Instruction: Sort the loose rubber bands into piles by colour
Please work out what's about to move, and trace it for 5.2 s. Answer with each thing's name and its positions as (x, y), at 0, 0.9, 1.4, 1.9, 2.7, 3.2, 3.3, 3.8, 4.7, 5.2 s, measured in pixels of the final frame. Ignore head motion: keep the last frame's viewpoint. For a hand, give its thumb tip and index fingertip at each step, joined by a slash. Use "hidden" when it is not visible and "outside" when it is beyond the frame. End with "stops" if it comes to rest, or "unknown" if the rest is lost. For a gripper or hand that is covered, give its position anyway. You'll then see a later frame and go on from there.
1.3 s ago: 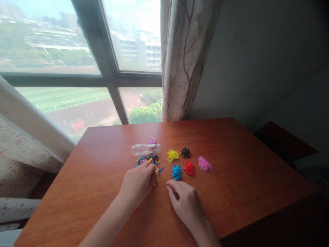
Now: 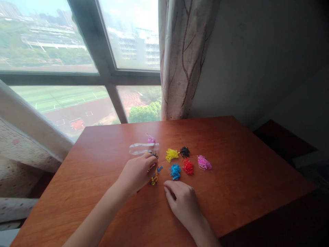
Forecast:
left hand: (154, 165)/(155, 167) (141, 191)/(149, 192) (143, 192)/(148, 196) (144, 192)/(148, 196) (150, 185)/(151, 188) (147, 185)/(149, 188) (147, 185)/(149, 188) (160, 163)/(161, 166) (166, 157)/(165, 161) (165, 156)/(166, 159)
right hand: (169, 188)/(164, 189) (160, 183)/(158, 186) (180, 165)/(178, 167) (192, 154)/(191, 156) (169, 186)/(166, 191) (169, 188)/(166, 193) (169, 189)/(166, 194) (169, 189)/(165, 192) stops

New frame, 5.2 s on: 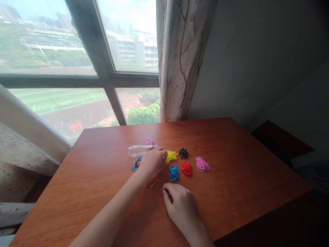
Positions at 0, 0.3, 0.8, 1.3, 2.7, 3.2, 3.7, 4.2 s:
black rubber band: hidden hidden hidden hidden (180, 162) (186, 154) hidden hidden
yellow rubber band: (153, 183) (153, 183) (153, 183) (153, 183) (153, 183) (153, 183) (153, 183) (161, 162)
left hand: (163, 157)/(165, 161) (163, 157)/(164, 160) (142, 173)/(144, 174) (134, 195)/(136, 197) (142, 196)/(147, 199) (144, 194)/(148, 198) (147, 188)/(150, 190) (157, 166)/(156, 169)
right hand: (168, 191)/(163, 193) (168, 191)/(163, 194) (167, 190)/(163, 193) (163, 189)/(159, 193) (183, 166)/(181, 165) (189, 158)/(187, 154) (174, 181)/(169, 181) (168, 196)/(161, 198)

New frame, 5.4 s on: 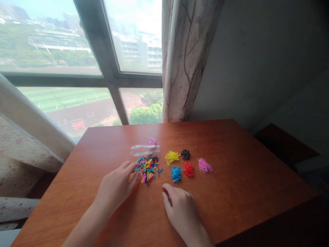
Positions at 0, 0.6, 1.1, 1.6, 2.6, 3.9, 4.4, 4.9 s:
pink rubber band: hidden hidden hidden hidden hidden (162, 183) (208, 169) (208, 169)
left hand: (137, 172)/(139, 168) (142, 183)/(146, 179) (141, 185)/(145, 183) (139, 183)/(142, 182) (139, 184)/(142, 184) stops
right hand: (167, 194)/(162, 189) (158, 180)/(157, 175) (154, 183)/(151, 183) (166, 183)/(162, 184) (164, 187)/(160, 189) (168, 187)/(165, 190) (212, 172)/(211, 173) (212, 173)/(211, 173)

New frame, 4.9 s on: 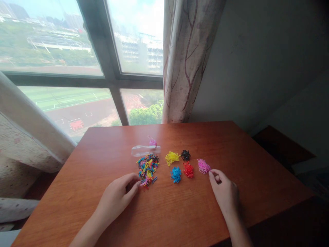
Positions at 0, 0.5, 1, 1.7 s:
blue rubber band: (155, 180) (155, 180) (155, 180) (165, 178)
left hand: (140, 183)/(140, 186) (141, 184)/(141, 186) (149, 184)/(152, 185) (160, 179)/(160, 183)
right hand: (211, 173)/(211, 173) (178, 182)/(176, 184) (169, 190)/(166, 193) (170, 194)/(166, 200)

